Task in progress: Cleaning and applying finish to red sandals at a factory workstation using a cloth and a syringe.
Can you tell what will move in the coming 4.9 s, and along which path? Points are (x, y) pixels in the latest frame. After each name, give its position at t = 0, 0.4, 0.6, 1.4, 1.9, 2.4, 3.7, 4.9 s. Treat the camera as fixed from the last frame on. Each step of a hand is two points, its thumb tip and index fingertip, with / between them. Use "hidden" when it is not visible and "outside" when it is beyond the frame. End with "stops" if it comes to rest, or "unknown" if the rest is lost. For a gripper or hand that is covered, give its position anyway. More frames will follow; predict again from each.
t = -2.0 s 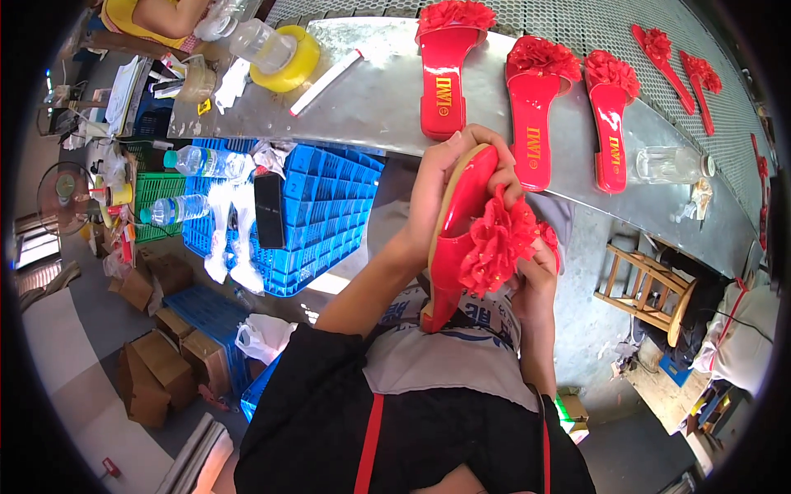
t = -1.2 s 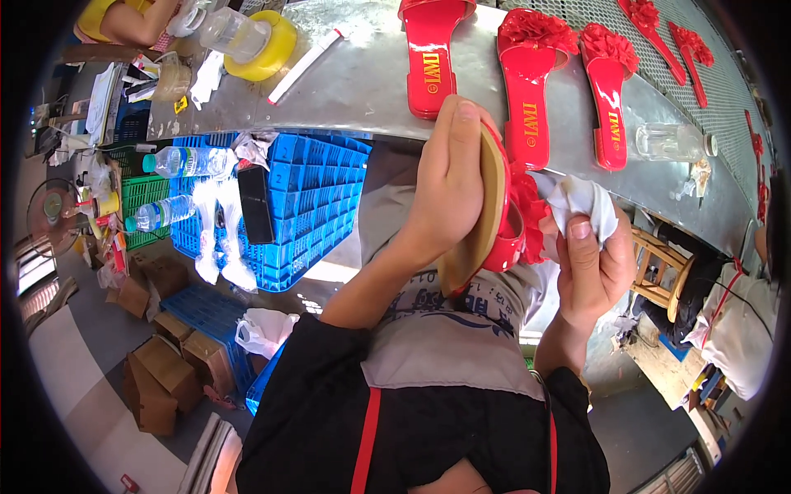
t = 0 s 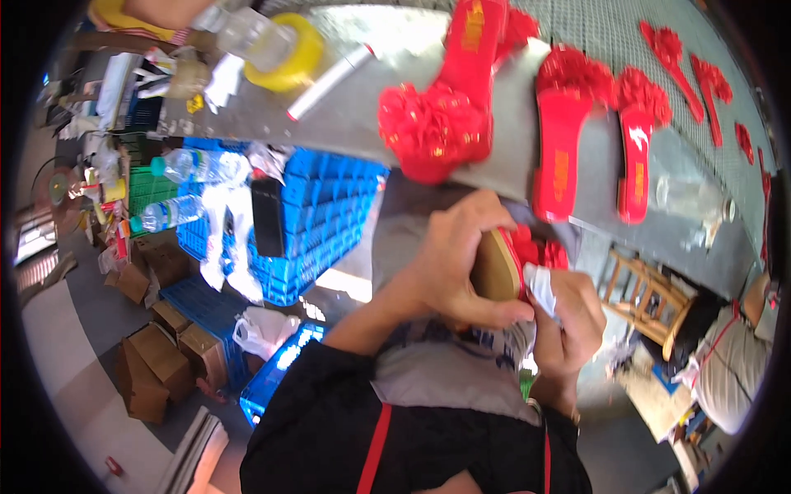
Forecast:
red sandal with flower: (504, 266) (501, 255) (502, 256) (476, 268) (525, 314) (519, 340) (521, 292) (514, 295)
white cloth: (539, 289) (537, 276) (539, 277) (555, 277) (561, 327) (545, 370) (540, 323) (535, 324)
left hand: (522, 317)/(510, 227) (524, 296)/(502, 208) (527, 303)/(509, 213) (494, 274)/(477, 194) (536, 357)/(534, 312) (511, 375)/(540, 348) (523, 325)/(539, 303) (512, 330)/(524, 304)
right hand: (530, 295)/(532, 274) (529, 280)/(532, 259) (533, 282)/(536, 260) (550, 276)/(553, 258) (558, 323)/(566, 308) (527, 367)/(534, 361) (559, 332)/(545, 323) (555, 335)/(540, 327)

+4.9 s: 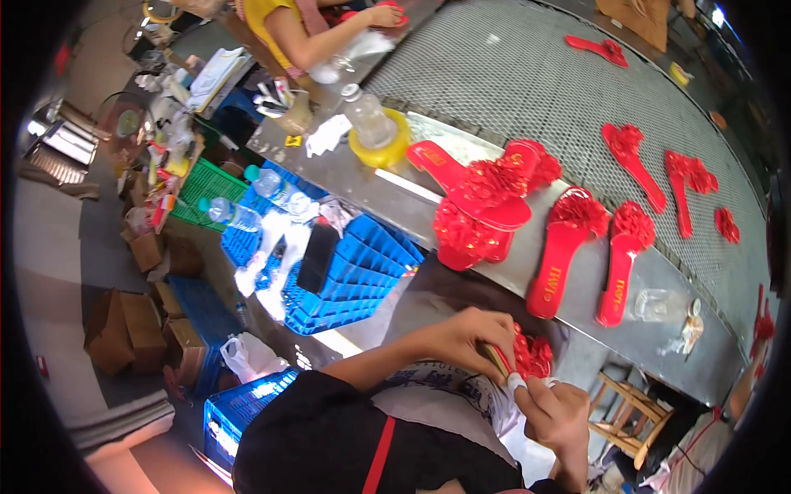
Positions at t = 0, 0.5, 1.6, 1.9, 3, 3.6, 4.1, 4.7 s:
red sandal with flower: (504, 358) (479, 333) (494, 349) (506, 347) (499, 354) (504, 344) (505, 343) (501, 338)
white cloth: (515, 388) (630, 376) (641, 343) (643, 355) (528, 301) (526, 332) (528, 328) (517, 327)
clear bottle with metal cap: (664, 306) (664, 306) (670, 312) (692, 316) (665, 312) stops
left hand: (496, 385)/(510, 366) (463, 290)/(470, 285) (490, 287)/(502, 294) (519, 294)/(536, 274) (529, 260)/(522, 297) (520, 255)/(536, 268) (520, 260)/(535, 276) (516, 252)/(529, 267)
right hand: (529, 402)/(519, 389) (640, 375)/(642, 364) (698, 331)/(696, 332) (702, 335)/(696, 330) (535, 340)/(533, 308) (527, 356)/(530, 325) (525, 361)/(533, 328) (527, 350)/(530, 320)

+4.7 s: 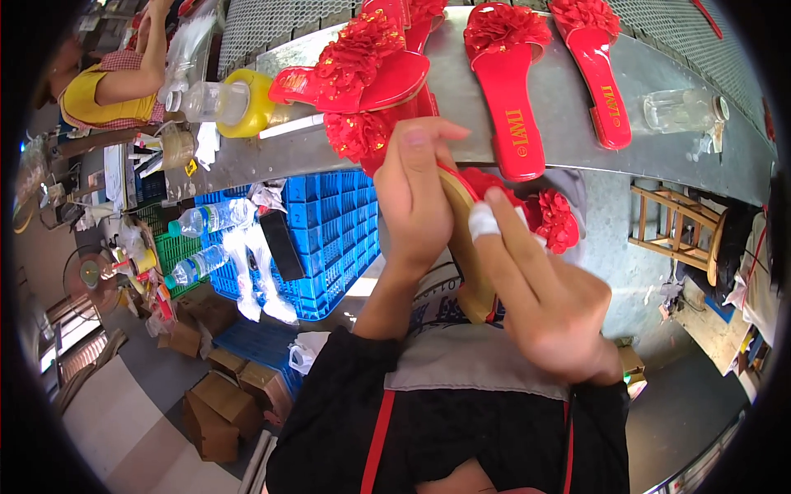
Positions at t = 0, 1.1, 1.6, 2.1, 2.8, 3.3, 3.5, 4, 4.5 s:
red sandal with flower: (470, 247) (461, 243) (466, 238) (461, 236) (466, 240) (461, 246) (471, 257) (463, 246) (453, 235)
white cloth: (483, 222) (472, 215) (485, 215) (488, 231) (498, 214) (487, 225) (485, 192) (478, 199) (545, 251)
left hand: (416, 128)/(459, 131) (411, 124)/(447, 159) (408, 119)/(448, 165) (412, 120)/(448, 158) (414, 125)/(449, 161) (413, 134)/(449, 172) (416, 133)/(446, 174) (401, 128)/(441, 162) (368, 123)/(412, 158)
right hand: (515, 244)/(494, 206) (505, 253)/(484, 213) (519, 249)/(497, 228) (512, 255)/(488, 225) (513, 249)/(492, 226) (493, 241)/(480, 220) (498, 235)/(481, 211) (499, 245)/(471, 220) (543, 270)/(530, 245)

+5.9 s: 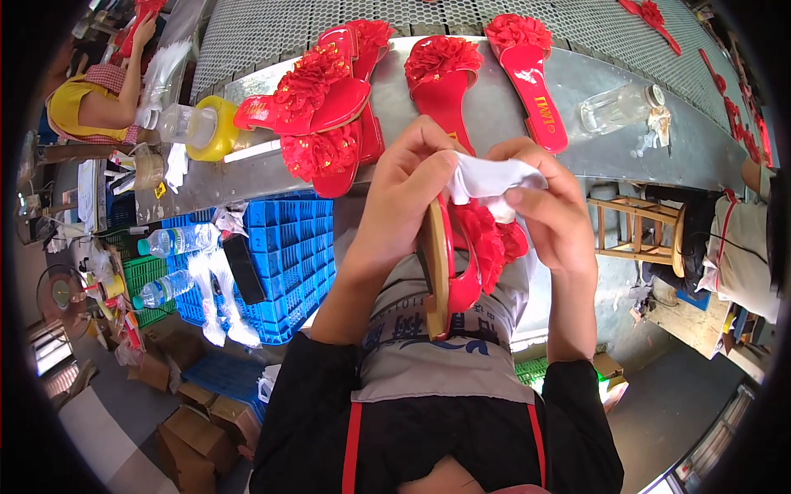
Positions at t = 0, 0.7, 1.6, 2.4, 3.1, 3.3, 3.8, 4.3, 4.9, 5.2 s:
red sandal with flower: (450, 253) (462, 259) (430, 257) (418, 203) (423, 193) (423, 189) (375, 282) (393, 262) (378, 274) (384, 275)
white cloth: (489, 182) (509, 146) (431, 198) (438, 212) (407, 191) (426, 196) (469, 253) (444, 288) (449, 271) (442, 245)
left hand: (451, 150)/(447, 159) (493, 159)/(490, 171) (394, 137)/(413, 173) (339, 160)/(369, 175) (356, 144)/(382, 144) (362, 147)/(377, 141) (313, 166)/(331, 204) (347, 148)/(385, 156) (327, 148)/(377, 161) (339, 143)/(389, 158)
right hand: (512, 190)/(503, 173) (527, 102)/(507, 93) (463, 218)/(428, 184) (424, 255)/(414, 222) (416, 237)/(409, 207) (417, 233)/(412, 197) (470, 226)/(456, 210) (444, 275)/(427, 261) (462, 247)/(444, 219) (433, 232)/(426, 200)

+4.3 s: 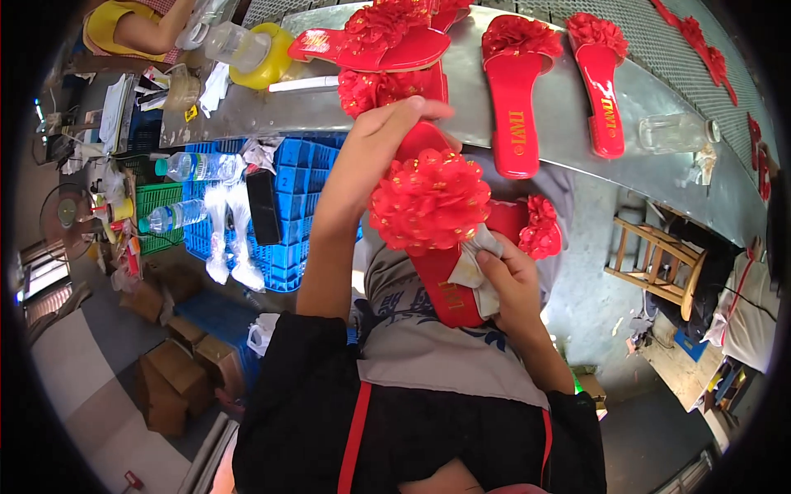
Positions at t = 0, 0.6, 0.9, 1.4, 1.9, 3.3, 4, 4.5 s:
red sandal with flower: (435, 228) (423, 238) (429, 240) (427, 237) (402, 261) (407, 289) (423, 259) (403, 233)
white cloth: (477, 269) (496, 251) (499, 221) (498, 229) (463, 264) (494, 299) (479, 242) (472, 210)
left hand: (414, 96)/(450, 116) (398, 88)/(449, 116) (412, 86)/(463, 116) (404, 90)/(451, 127) (375, 238)/(396, 233) (340, 229)/(369, 235) (429, 277)/(454, 205) (370, 134)/(403, 107)
right hand: (480, 255)/(466, 237) (516, 229)/(500, 195) (494, 205)/(491, 170) (517, 202)/(489, 175) (463, 248)/(454, 250) (501, 299)/(484, 290) (466, 243)/(455, 236) (483, 191)/(460, 163)

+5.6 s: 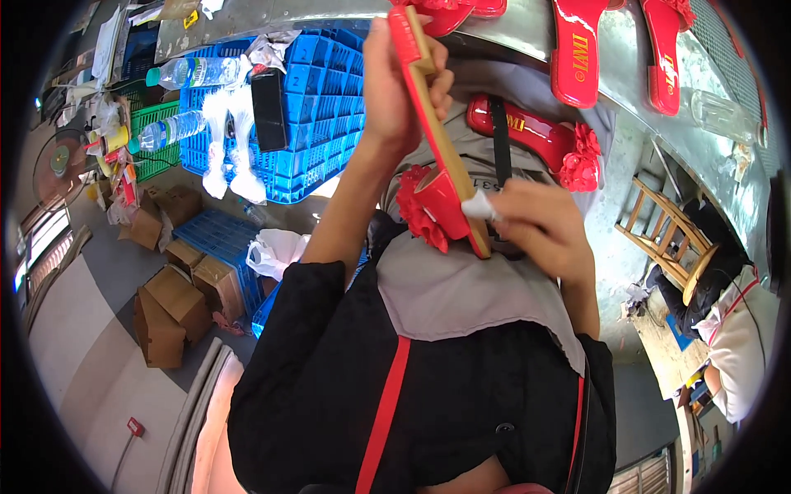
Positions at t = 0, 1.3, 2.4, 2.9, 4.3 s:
red sandal with flower: (442, 148) (415, 167) (423, 156) (417, 154) (443, 139)
white cloth: (481, 207) (501, 213) (553, 214) (710, 181) (727, 202)
left hand: (375, 20)/(440, 21) (337, 68)/(340, 78) (355, 67)/(355, 68) (341, 57)/(352, 58) (367, 48)/(372, 53)
right hand: (501, 221)/(480, 197) (532, 239)/(491, 203) (570, 230)/(565, 220) (747, 184)/(749, 169) (736, 130)/(744, 137)

